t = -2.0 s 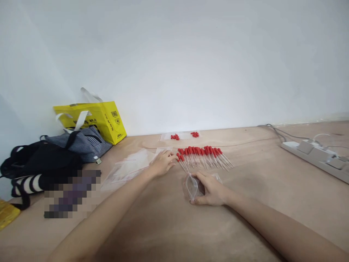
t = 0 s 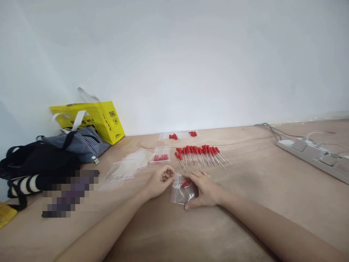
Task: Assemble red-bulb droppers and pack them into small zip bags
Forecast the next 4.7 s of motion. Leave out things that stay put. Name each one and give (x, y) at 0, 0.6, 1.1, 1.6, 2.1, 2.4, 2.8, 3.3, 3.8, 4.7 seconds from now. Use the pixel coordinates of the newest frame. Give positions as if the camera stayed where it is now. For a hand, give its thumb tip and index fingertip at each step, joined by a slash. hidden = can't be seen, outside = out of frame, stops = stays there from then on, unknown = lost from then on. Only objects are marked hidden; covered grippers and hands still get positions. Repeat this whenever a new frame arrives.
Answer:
red-bulb dropper: hidden (181, 160) (166, 168) (159, 186) (181, 190) (189, 187) (190, 188) (190, 187) hidden hidden
red-bulb dropper: hidden hidden (180, 168) (180, 168) (180, 168) (180, 168) (180, 168) (154, 180) (165, 188) (188, 184)
left hand: (173, 176)/(174, 176) (175, 156)/(178, 156) (160, 163)/(161, 165) (146, 184)/(149, 185) (176, 192)/(177, 191) (177, 188)/(176, 188) (173, 166)/(173, 164) (144, 179)/(145, 181) (156, 188)/(156, 190) (180, 184)/(177, 182)

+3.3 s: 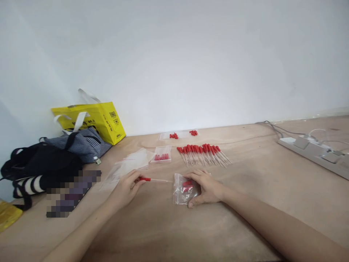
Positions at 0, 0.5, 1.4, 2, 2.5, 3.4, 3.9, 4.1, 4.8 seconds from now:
red-bulb dropper: (155, 180) (166, 188) (188, 183) hidden hidden hidden hidden hidden hidden
red-bulb dropper: hidden hidden hidden (182, 156) (182, 156) (168, 157) (158, 181) (161, 181) (180, 193)
left hand: (145, 179)/(146, 181) (157, 187)/(157, 189) (180, 184)/(177, 181) (178, 181)/(173, 181) (179, 156)/(179, 156) (163, 149)/(165, 147) (151, 173)/(151, 170) (155, 177)/(154, 173) (173, 196)/(179, 194)

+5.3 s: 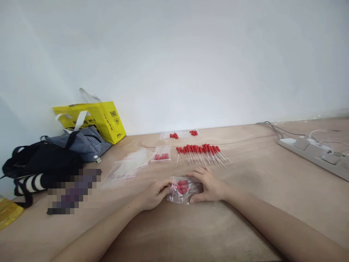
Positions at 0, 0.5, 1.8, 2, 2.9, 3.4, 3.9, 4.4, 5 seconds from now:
clear zip bag: (187, 189) (189, 187) (186, 182) (187, 182) (181, 181) stops
red-bulb dropper: (186, 189) (185, 188) (184, 183) (186, 184) (182, 181) stops
red-bulb dropper: (177, 156) (177, 156) (177, 156) (177, 156) (177, 156) (177, 155) (144, 173) (146, 172) (162, 182)
left hand: (173, 187)/(179, 188) (172, 193)/(176, 194) (179, 190)/(176, 192) (180, 193)/(175, 189) (169, 161)/(168, 161) (179, 148)/(177, 145) (147, 169)/(139, 161) (148, 170)/(140, 164) (161, 178)/(158, 174)
right hand: (192, 205)/(185, 176) (205, 197)/(196, 174) (200, 198)/(192, 170) (200, 198)/(192, 169) (194, 204)/(186, 179) stops

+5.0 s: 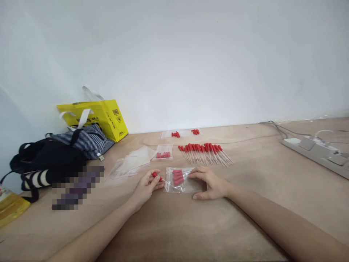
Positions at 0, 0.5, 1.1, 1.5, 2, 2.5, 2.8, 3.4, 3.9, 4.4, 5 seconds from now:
clear zip bag: (182, 180) (182, 182) (183, 184) (178, 186) (170, 193) (174, 197) (178, 193) (181, 182) (180, 180) (180, 179) (184, 178)
red-bulb dropper: (163, 180) (174, 191) (181, 193) (177, 199) (169, 206) (183, 207) hidden hidden hidden hidden hidden
left hand: (163, 176)/(160, 173) (168, 195)/(171, 193) (174, 198)/(175, 196) (173, 206)/(169, 204) (164, 214)/(151, 220) (170, 190)/(179, 188) (178, 181)/(183, 176) (172, 183)/(175, 170) (172, 183)/(175, 170) (173, 183)/(175, 170) (172, 185)/(181, 177)
right hand: (196, 202)/(187, 179) (196, 203)/(187, 179) (196, 203)/(187, 179) (196, 202)/(187, 178) (196, 202)/(188, 179) (194, 207)/(186, 180) (181, 216)/(177, 192) (196, 178)/(200, 179) (195, 176)/(193, 177) (194, 173)/(192, 175) (194, 169)/(194, 168)

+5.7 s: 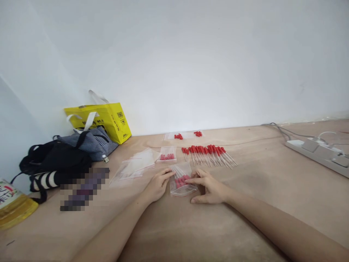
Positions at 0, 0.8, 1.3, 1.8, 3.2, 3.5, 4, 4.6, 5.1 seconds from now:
clear zip bag: (182, 180) (183, 179) (182, 178) (181, 175) (180, 171) (177, 174) (170, 184) (167, 153) (167, 152)
left hand: (169, 176)/(177, 173) (172, 188)/(183, 184) (170, 187)/(185, 180) (174, 189)/(180, 186) (174, 182)/(175, 184) (158, 178)/(158, 181) (168, 186)/(169, 180) (164, 147)/(162, 145) (141, 174)/(136, 177)
right hand: (193, 205)/(184, 184) (192, 195)/(184, 176) (200, 188)/(185, 181) (192, 188)/(189, 184) (192, 178)/(193, 182) (191, 180)/(192, 184) (189, 194)/(190, 189) (189, 191)/(189, 189) (190, 191)/(189, 189)

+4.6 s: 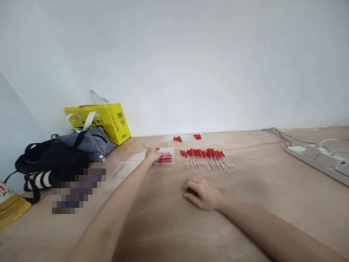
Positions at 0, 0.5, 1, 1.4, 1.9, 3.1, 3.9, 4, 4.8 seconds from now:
clear zip bag: hidden (126, 174) (163, 172) (180, 184) (179, 185) (181, 189) (183, 188) (185, 187) (189, 188)
red-bulb dropper: hidden hidden hidden hidden hidden (198, 158) (209, 170) (207, 172) (190, 190)
left hand: (163, 149)/(161, 147) (138, 176)/(133, 179) (154, 187)/(163, 181) (186, 198)/(184, 174) (187, 199)/(183, 173) (178, 198)/(179, 176) (180, 198)/(180, 176) (182, 197)/(182, 175) (183, 201)/(186, 184)
right hand: (186, 196)/(186, 193) (186, 195)/(186, 193) (191, 183)/(189, 178) (197, 182)/(193, 182) (194, 187)/(192, 186) (194, 152)/(196, 149) (213, 154)/(215, 154) (215, 160)/(217, 160) (196, 184)/(194, 186)

